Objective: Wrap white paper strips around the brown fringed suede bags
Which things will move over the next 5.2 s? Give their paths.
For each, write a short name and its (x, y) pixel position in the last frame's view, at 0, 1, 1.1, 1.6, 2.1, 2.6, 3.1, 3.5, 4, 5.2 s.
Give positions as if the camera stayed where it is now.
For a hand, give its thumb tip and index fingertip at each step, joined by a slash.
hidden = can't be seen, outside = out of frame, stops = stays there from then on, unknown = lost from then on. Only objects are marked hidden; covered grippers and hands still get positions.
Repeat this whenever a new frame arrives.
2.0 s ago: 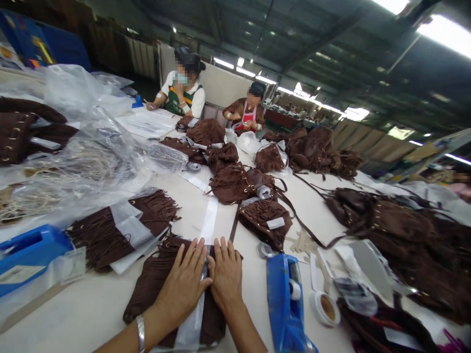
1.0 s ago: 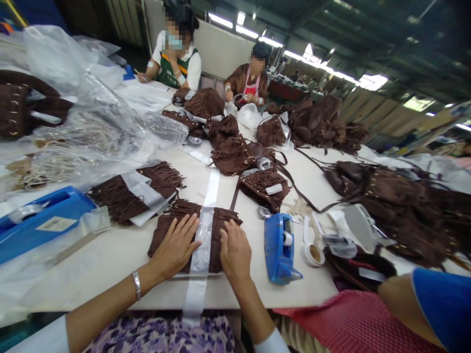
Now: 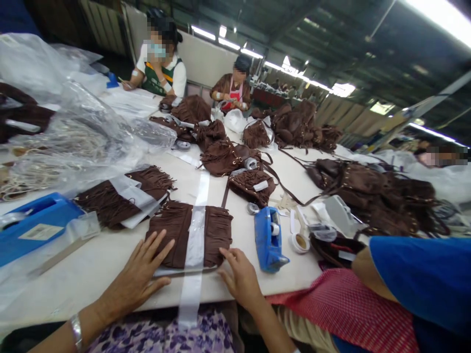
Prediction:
brown fringed suede bag: (191, 235) (191, 235) (191, 235) (191, 235) (191, 235) (191, 235) (191, 234) (191, 235) (189, 234) (183, 218)
left hand: (169, 273)/(173, 243) (225, 247)/(220, 229) (223, 241)/(218, 234) (213, 239)/(215, 237) (209, 242)/(214, 234) (174, 255)/(175, 232) (157, 250)/(147, 225) (160, 271)/(169, 241) (164, 265)/(167, 242) (150, 240)/(159, 232)
right hand: (223, 269)/(222, 248) (228, 226)/(223, 220) (239, 224)/(234, 218) (225, 253)/(225, 245) (233, 258)/(223, 244) (205, 255)/(206, 235) (226, 240)/(229, 235) (199, 271)/(196, 245) (206, 261)/(204, 239) unknown

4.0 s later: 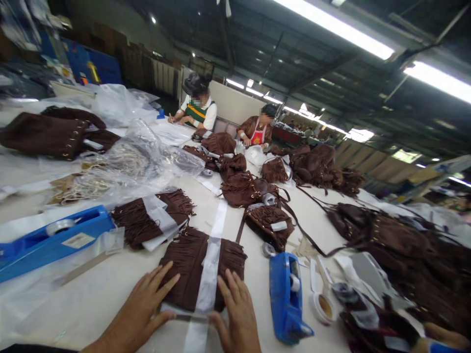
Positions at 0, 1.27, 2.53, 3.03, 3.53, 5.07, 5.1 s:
brown fringed suede bag: (204, 270) (208, 256) hidden (168, 218) (164, 221) stops
brown fringed suede bag: (153, 216) (153, 216) (211, 239) hidden hidden (207, 278) (208, 278)
white paper strip: (160, 215) (160, 215) (219, 228) hidden hidden (208, 272) (209, 272)
left hand: (173, 302)/(182, 275) (174, 274)/(180, 264) unknown

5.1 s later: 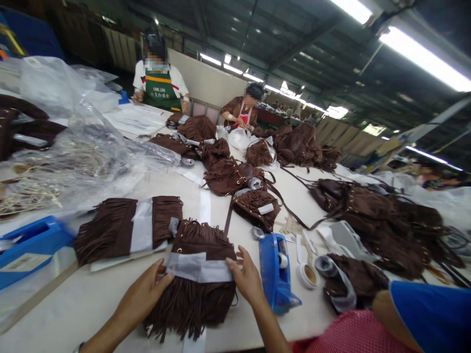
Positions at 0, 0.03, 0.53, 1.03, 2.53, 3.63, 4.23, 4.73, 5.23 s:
brown fringed suede bag: (196, 275) (197, 275) (209, 280) (205, 269) stops
white paper strip: (197, 268) (198, 268) (214, 282) (203, 267) (203, 269) (210, 269) (212, 266) stops
left hand: (172, 271)/(167, 259) (173, 271)/(170, 259) (200, 243)/(211, 240) (191, 250)/(195, 244) (204, 269)/(194, 278) (211, 275)/(201, 286) (211, 267)/(205, 284) (215, 267)/(208, 282) (205, 250)/(199, 257)
right hand: (231, 259)/(238, 247) (230, 260)/(236, 248) (239, 303)/(248, 296) unknown

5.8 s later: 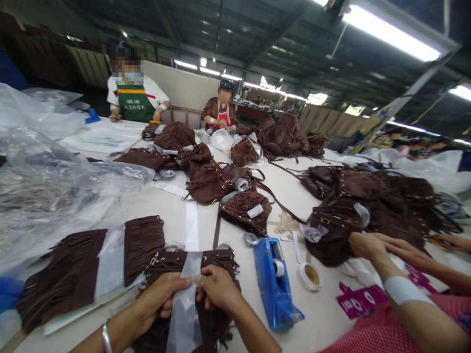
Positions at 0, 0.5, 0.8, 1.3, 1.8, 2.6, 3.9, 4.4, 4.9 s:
white paper strip: (187, 299) (187, 300) (187, 302) (185, 307) (185, 306) (185, 312) (183, 317) (179, 319) (176, 320)
left hand: (196, 278)/(194, 295) (197, 277)/(195, 283) (198, 280)/(189, 287) (193, 284)/(187, 289) (189, 289)/(180, 294) (180, 336)/(188, 314) (185, 333)/outside (183, 292)/(195, 287) (163, 317)/(190, 288)
right hand: (199, 279)/(197, 278) (198, 288)/(197, 288) (198, 290)/(197, 293) (195, 294)/(191, 282) (195, 297)/(192, 285) (194, 295)/(192, 286) (196, 298)/(193, 290) (196, 306)/(192, 290) (190, 322)/(185, 321)

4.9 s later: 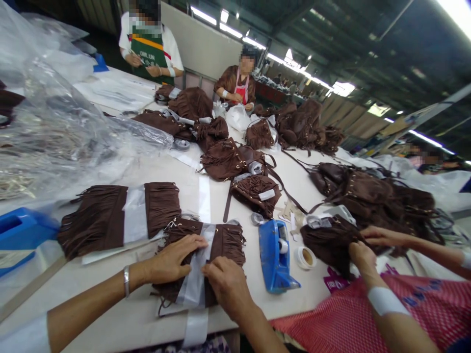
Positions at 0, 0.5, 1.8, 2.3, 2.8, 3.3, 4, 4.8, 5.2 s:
white paper strip: (197, 272) (197, 264) (201, 269) (199, 271) (201, 269) (202, 277) (202, 267) (203, 256) (201, 254)
left hand: (185, 268)/(209, 249) (183, 281)/(209, 248) (177, 284)/(208, 249) (177, 286)/(211, 252) (182, 286)/(210, 250) (186, 306)/(207, 253) (193, 282)/(199, 267) (196, 241)/(197, 244) (199, 243)/(200, 243)
right hand: (209, 274)/(203, 274) (184, 301)/(191, 289) (219, 275)/(214, 281) (212, 265)/(212, 265) (226, 277)/(227, 284) (216, 290)/(223, 260) (217, 268)/(214, 267) (215, 264)/(211, 261) (209, 259)/(208, 258)

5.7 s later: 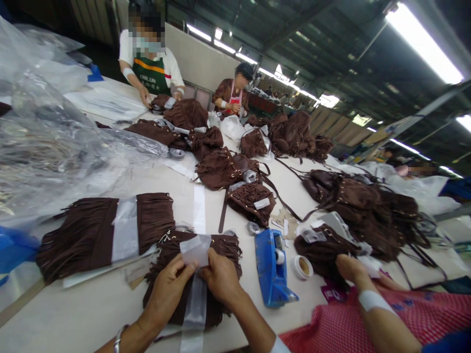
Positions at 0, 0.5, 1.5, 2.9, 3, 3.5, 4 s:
white paper strip: (197, 270) (200, 277) (199, 284) (195, 293) (194, 299) outside outside
left hand: (196, 263)/(199, 256) (199, 290)/(205, 279) (195, 302)/(203, 292) (191, 287)/(196, 263) (195, 286)/(197, 278) (190, 292)/(205, 267) (189, 295)/(210, 269)
right hand: (206, 272)/(205, 264) (215, 275)/(207, 259) (207, 258)/(209, 246) (227, 223)/(226, 217) (204, 294)/(211, 265) outside outside

